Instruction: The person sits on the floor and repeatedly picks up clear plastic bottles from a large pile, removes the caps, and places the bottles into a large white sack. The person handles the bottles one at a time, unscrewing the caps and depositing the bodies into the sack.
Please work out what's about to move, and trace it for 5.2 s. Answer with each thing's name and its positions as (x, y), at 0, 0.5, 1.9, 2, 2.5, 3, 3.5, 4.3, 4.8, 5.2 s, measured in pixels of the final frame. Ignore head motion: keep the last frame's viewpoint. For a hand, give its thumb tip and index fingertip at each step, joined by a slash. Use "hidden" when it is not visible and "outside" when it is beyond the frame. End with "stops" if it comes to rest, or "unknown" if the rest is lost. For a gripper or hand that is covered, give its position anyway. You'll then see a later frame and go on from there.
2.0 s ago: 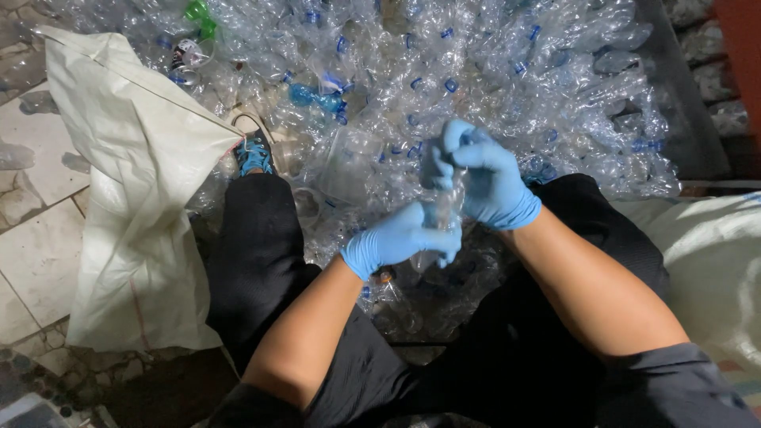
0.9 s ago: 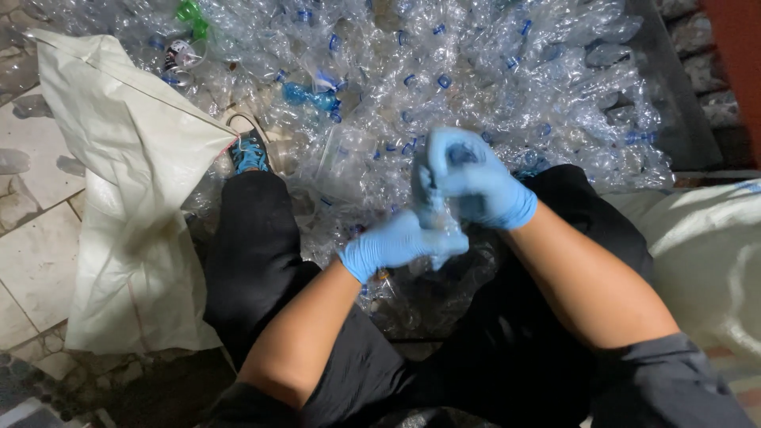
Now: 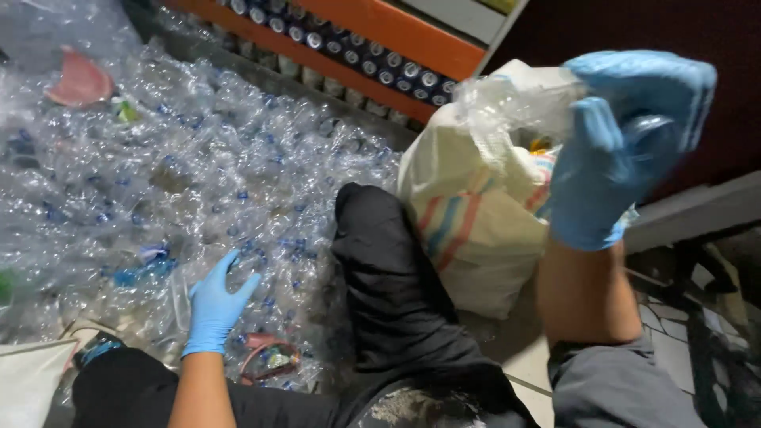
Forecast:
clear plastic bottle with blue neck ring: (541, 109) (536, 106) (510, 136) (503, 130) hidden hidden hidden hidden hidden hidden
clear plastic bottle with blue neck ring: hidden hidden hidden hidden hidden hidden hidden (190, 275) (218, 280) (214, 267)
left hand: (255, 280)/(231, 254) (250, 277)/(230, 254) (242, 280)/(228, 262) (238, 284)/(226, 266) (217, 295)/(204, 277) (185, 276)/(165, 267) (189, 256)/(165, 246) (194, 256)/(191, 254) (251, 288)/(255, 286) (259, 283)/(258, 275)
right hand: (577, 108)/(589, 83) (569, 99)/(604, 64) (536, 138)/(543, 128) (526, 136)/(538, 125) (356, 107)/(344, 80) (254, 216)/(255, 202) (266, 293)/(259, 269) (198, 269)/(190, 259) (193, 269)/(175, 266) (187, 267)/(185, 256)

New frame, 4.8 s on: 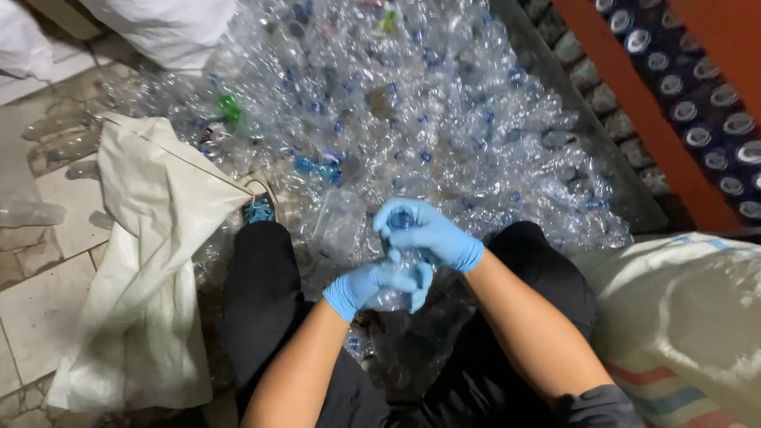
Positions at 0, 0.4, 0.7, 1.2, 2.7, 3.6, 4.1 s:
clear plastic bottle with blue neck ring: (397, 262) (396, 238) (411, 258) (407, 251) (416, 248) outside hidden
left hand: (416, 285)/(420, 284) (420, 275)/(420, 264) (417, 288)/(427, 262) (420, 279)/(429, 267) (426, 270)/(427, 255) (398, 261)/(400, 246) (384, 254)/(384, 243)
right hand: (389, 244)/(375, 228) (380, 229)/(384, 219) (389, 238)/(395, 226) (391, 227)/(389, 218) (394, 225)/(403, 244) outside (542, 327)/(546, 296)

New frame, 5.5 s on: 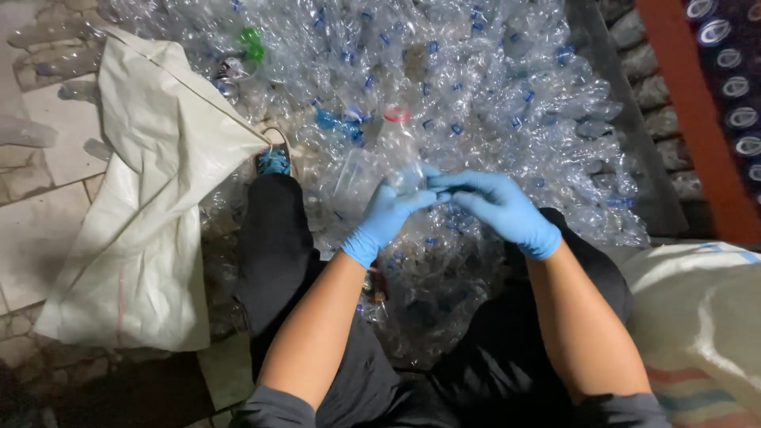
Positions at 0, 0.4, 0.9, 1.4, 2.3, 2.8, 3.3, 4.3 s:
clear plastic bottle with red neck ring: (401, 157) (448, 252) (435, 205) (443, 220) (441, 219) (452, 216) (457, 249) (468, 275)
left hand: (439, 193)/(437, 165) (441, 278)/(460, 269) (459, 250)/(448, 217) (459, 262)/(458, 255) (461, 247)/(454, 220) (463, 243)/(454, 255) (444, 283)/(474, 268) (469, 325)/(462, 317)
right hand: (453, 202)/(436, 181) (476, 203)/(411, 165) (424, 169)/(427, 162) (454, 162)/(427, 159) (432, 184)/(436, 172) (458, 165)/(444, 155) (454, 232)/(448, 211) (506, 258)/(456, 234)

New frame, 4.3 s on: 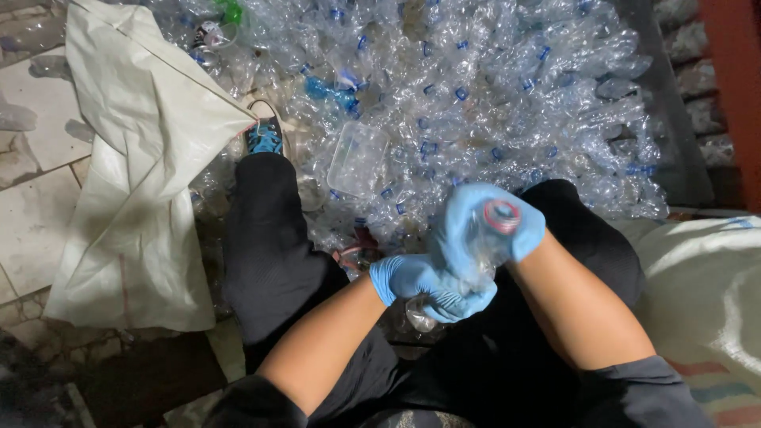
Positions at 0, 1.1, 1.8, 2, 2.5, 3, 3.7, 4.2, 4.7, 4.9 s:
clear plastic bottle with red neck ring: (466, 264) (411, 206) (425, 201) (534, 227) outside outside hidden hidden hidden hidden
clear plastic bottle with blue neck ring: hidden hidden hidden hidden hidden hidden hidden hidden (435, 179) (446, 154)
left hand: (466, 317)/(459, 307) (458, 227)/(452, 217) (436, 210)/(426, 166) (434, 210)/(434, 162) (419, 203)/(419, 185) (419, 211)/(416, 198) (420, 184)/(414, 166) (416, 186)/(405, 168) (414, 192)/(404, 176) (421, 194)/(402, 163)
right hand: (507, 249)/(452, 221) (398, 193)/(400, 181) (417, 199)/(424, 187) (537, 226)/(558, 217) outside outside (403, 235)/(406, 213) (427, 256)/(403, 239) (446, 181)/(430, 166) (449, 160)/(440, 133)

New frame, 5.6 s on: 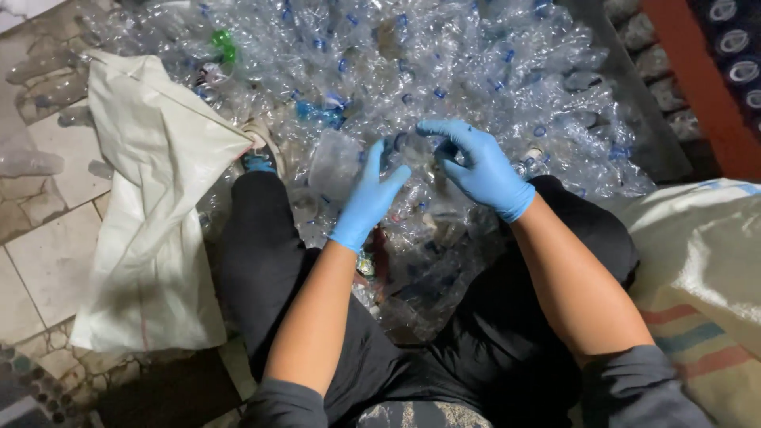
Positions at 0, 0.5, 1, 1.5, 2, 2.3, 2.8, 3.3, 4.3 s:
clear plastic bottle with blue neck ring: (419, 157) (422, 192) (421, 179) (433, 186) (455, 229) (429, 191) (433, 195) (447, 212) (558, 225)
left hand: (408, 167)/(389, 138) (437, 183)/(446, 212) (462, 220)/(448, 227) (458, 222)/(448, 204) (475, 275)/(449, 277) (471, 228)/(461, 225) (477, 232)/(455, 243) (480, 251)/(463, 261) (445, 236)/(446, 195)
right hand: (442, 157)/(419, 128) (438, 174)/(423, 105) (411, 171)/(417, 162) (422, 169)/(427, 161) (453, 195)/(439, 196) (418, 147)/(421, 162) (416, 160)/(418, 168) (431, 167)/(431, 170) (575, 196)/(575, 183)

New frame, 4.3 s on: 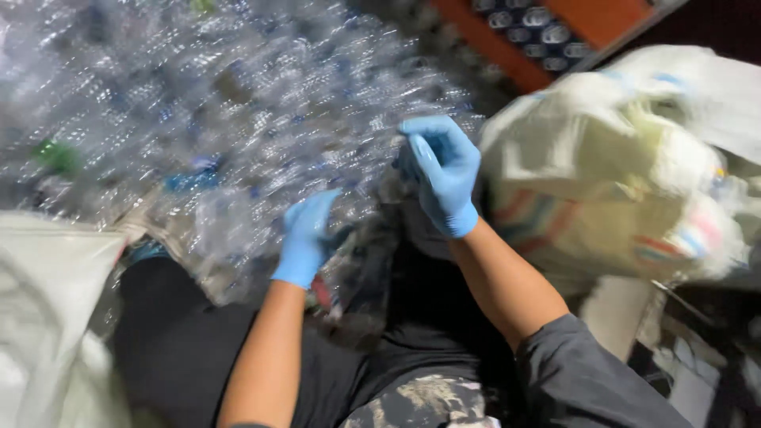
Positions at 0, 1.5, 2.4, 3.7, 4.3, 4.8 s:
clear plastic bottle with blue neck ring: hidden hidden hidden (347, 288) (303, 238) (307, 261)
left hand: (353, 224)/(340, 187) (294, 195)/(284, 184) (295, 204)/(276, 188) (356, 299)/(359, 316) (303, 269)/(277, 239) (329, 297)/(300, 290)
right hand: (407, 141)/(404, 131) (318, 189)/(320, 176) (327, 159)/(335, 152) (347, 282)/(342, 261) (309, 238)/(297, 218) (314, 265)/(299, 253)

